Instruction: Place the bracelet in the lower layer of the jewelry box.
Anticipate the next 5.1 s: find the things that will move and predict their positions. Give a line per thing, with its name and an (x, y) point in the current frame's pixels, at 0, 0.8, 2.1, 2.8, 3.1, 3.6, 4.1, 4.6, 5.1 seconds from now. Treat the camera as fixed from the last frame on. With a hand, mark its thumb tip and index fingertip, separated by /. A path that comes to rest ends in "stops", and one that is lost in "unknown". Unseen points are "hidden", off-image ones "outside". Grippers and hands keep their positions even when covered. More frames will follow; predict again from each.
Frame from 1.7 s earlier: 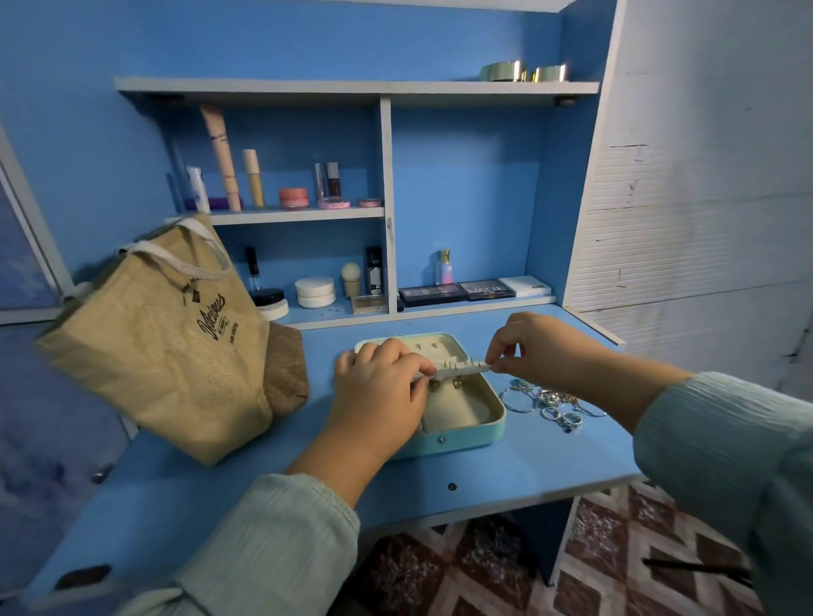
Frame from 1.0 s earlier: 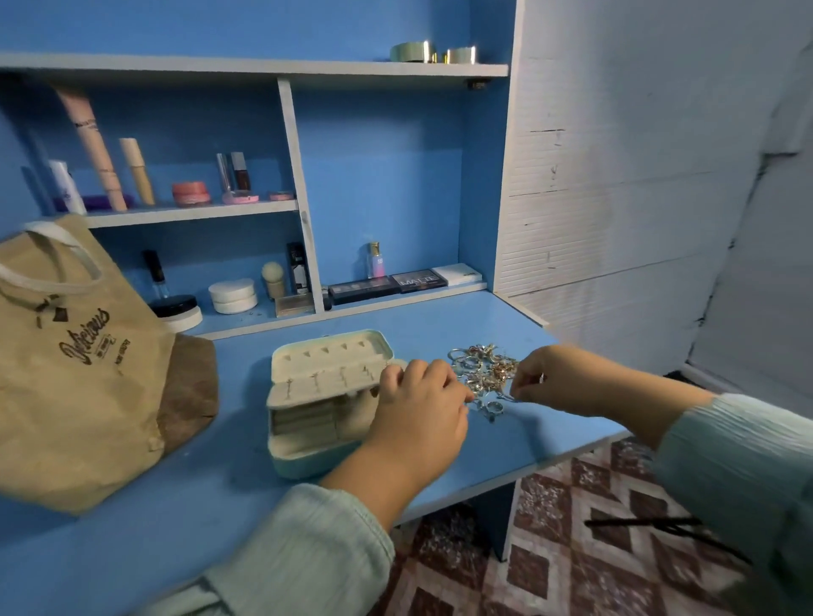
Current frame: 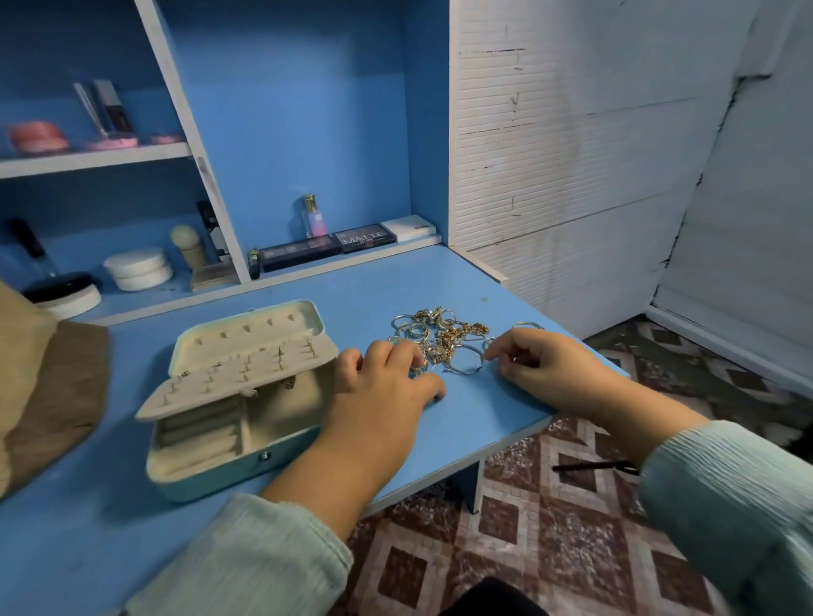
cream earring panel of the jewelry box: (238, 377) (238, 377) (246, 347) (240, 310) (244, 312) (245, 311) (245, 311) (251, 312) (245, 317)
left hand: (405, 422)/(430, 404) (416, 403)/(418, 394) (270, 396)/(271, 396) (233, 360)/(229, 348) (234, 342)/(238, 333) (251, 354)/(248, 342) (249, 360)/(246, 348) (249, 354)/(230, 325) (251, 354)/(186, 275)
right hand: (497, 359)/(484, 361) (496, 365)/(494, 367) (347, 294)/(337, 309) (308, 291)/(302, 304) (309, 293)/(302, 304) (313, 301)/(308, 310) (313, 302)/(307, 310) (314, 303)/(307, 311) (320, 295)/(312, 298)

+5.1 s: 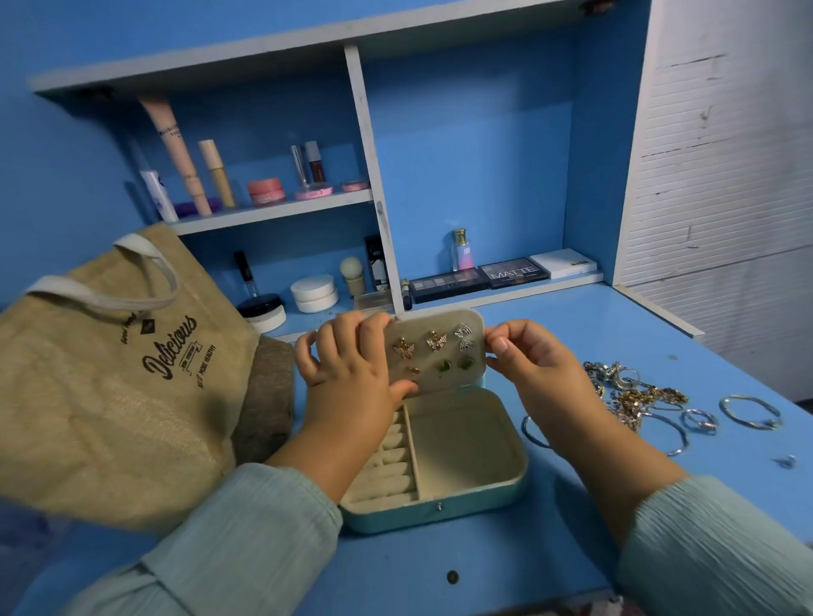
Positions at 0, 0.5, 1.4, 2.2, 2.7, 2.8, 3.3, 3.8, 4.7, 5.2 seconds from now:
cream earring panel of the jewelry box: (409, 352) (414, 370) (415, 379) stops
left hand: (415, 391)/(373, 314) (387, 389)/(379, 346) (387, 391)/(382, 353) (389, 394)/(381, 355) stops
right hand: (492, 341)/(487, 346) (447, 334)/(448, 339) (407, 371)/(406, 380) (403, 381)/(408, 387) stops

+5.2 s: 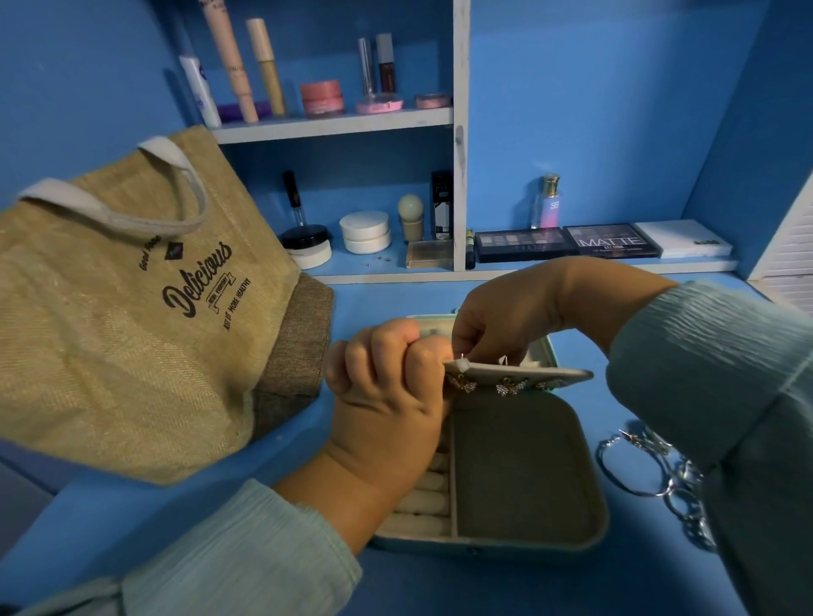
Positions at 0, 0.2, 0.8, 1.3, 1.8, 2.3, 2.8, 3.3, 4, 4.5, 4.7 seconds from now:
cream earring panel of the jewelry box: (467, 372) (465, 372) (466, 371) (471, 361) (478, 365) (480, 397) (491, 412) (455, 419) stops
left hand: (433, 381)/(428, 337) (428, 376)/(426, 335) (429, 379)/(430, 335) (447, 372)/(436, 322) (457, 402)/(444, 335) (454, 425)/(448, 393) (454, 468)/(456, 443) (747, 572)/(724, 553) outside (811, 513)/(800, 508) (802, 508)/(799, 511)
right hand: (458, 362)/(463, 374) (459, 361)/(460, 372) (461, 362)/(463, 374) (469, 344)/(462, 360) (570, 331)/(554, 350) (591, 388)/(584, 407) (590, 423)/(585, 431) outside outside outside outside

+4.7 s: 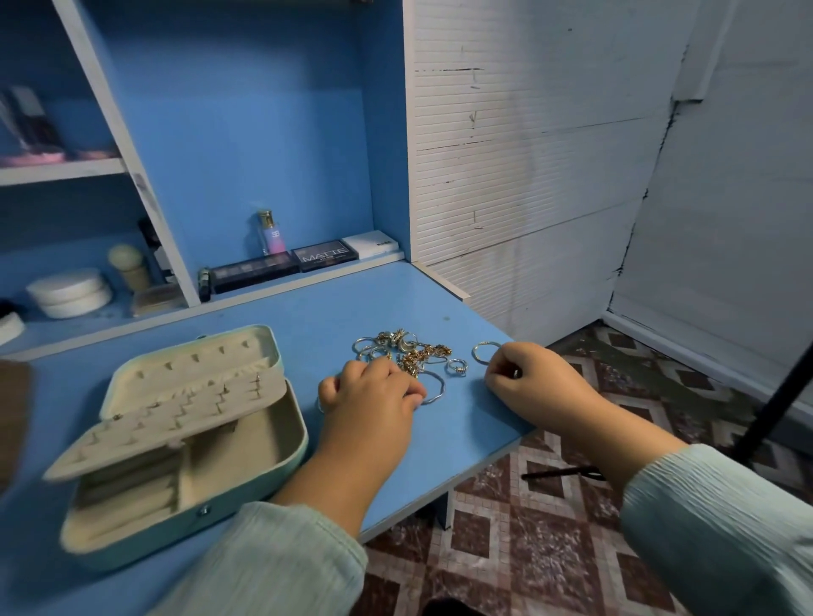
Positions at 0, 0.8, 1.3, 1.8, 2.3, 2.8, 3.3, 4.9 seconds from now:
cream earring panel of the jewelry box: (171, 422) (171, 422) (171, 422) (171, 422) (171, 422) (171, 422) (171, 422) (177, 352)
small silver stud earring: (490, 385) (470, 393) (470, 396) (471, 395) (474, 390) (474, 390) (408, 393) (225, 377)
left hand: (417, 378)/(425, 382) (381, 377)/(388, 364) (411, 376)/(404, 375) (403, 375)/(410, 378) (409, 372)/(426, 385) (409, 365)/(420, 376) (357, 391)/(364, 396) (179, 342)/(179, 344)
right hand: (493, 370)/(486, 377) (470, 394)/(473, 395) (471, 395)/(470, 394) (471, 394)/(473, 394) (474, 388)/(475, 390) (473, 388)/(475, 390) (409, 395)/(411, 401) (228, 374)/(218, 372)

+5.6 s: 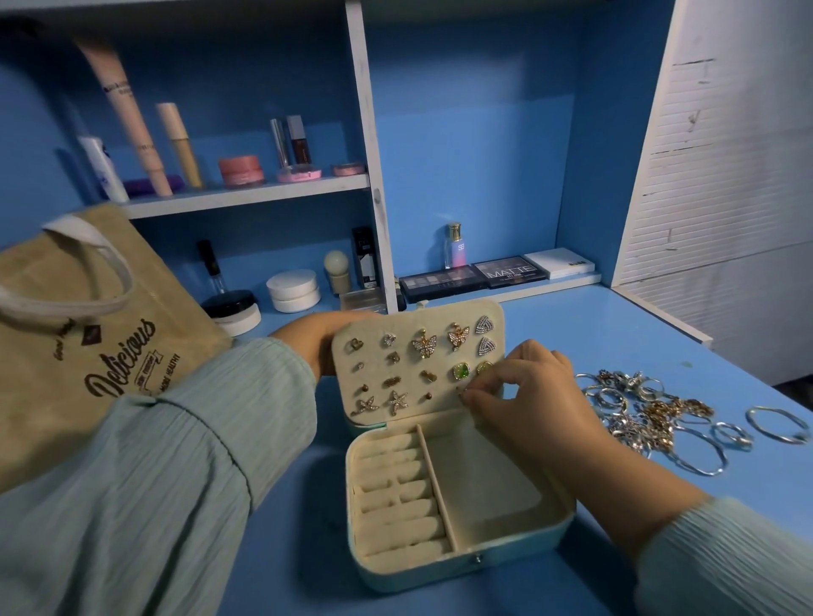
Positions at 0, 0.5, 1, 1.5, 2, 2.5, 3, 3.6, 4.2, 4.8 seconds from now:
cream earring panel of the jewelry box: (421, 365) (420, 362) (438, 411) (436, 418) (431, 422) (428, 418) (427, 413) (428, 405) stops
right hand: (459, 387)/(462, 392) (458, 379)/(501, 379) (473, 414)/(497, 400) (478, 413)/(500, 402) (475, 410)/(495, 394) (475, 408)/(495, 397) (476, 407)/(496, 398) (473, 405)/(510, 403) stops

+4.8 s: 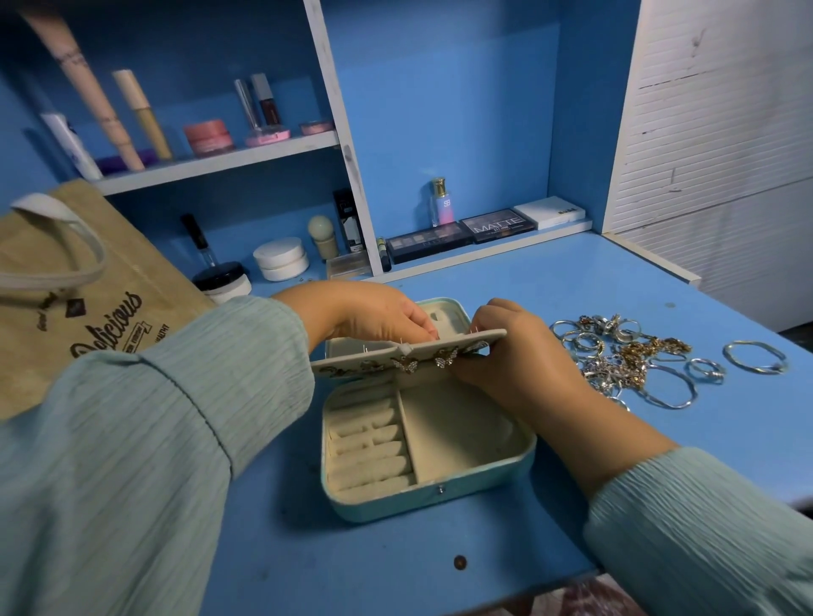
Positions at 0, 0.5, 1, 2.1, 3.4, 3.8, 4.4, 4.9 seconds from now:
cream earring panel of the jewelry box: (405, 354) (403, 357) (415, 350) hidden (392, 390) stops
silver bangle bracelet: (755, 357) (755, 357) (755, 357) (755, 357) (755, 357) (756, 356) (752, 352) (773, 352)
left hand: (437, 345)/(444, 352) (439, 318)/(444, 333) (461, 325)/(460, 323) (519, 355)/(516, 347) (716, 351)/(712, 352) (705, 349)/(711, 354) (705, 351)/(712, 352) (636, 319)/(654, 303)
right hand: (446, 353)/(480, 351) (443, 354)/(465, 344) (436, 346)/(459, 331) (524, 353)/(512, 364) (777, 356)/(753, 357) (781, 357)/(758, 358) (755, 352)/(773, 362) (737, 340)/(739, 348)

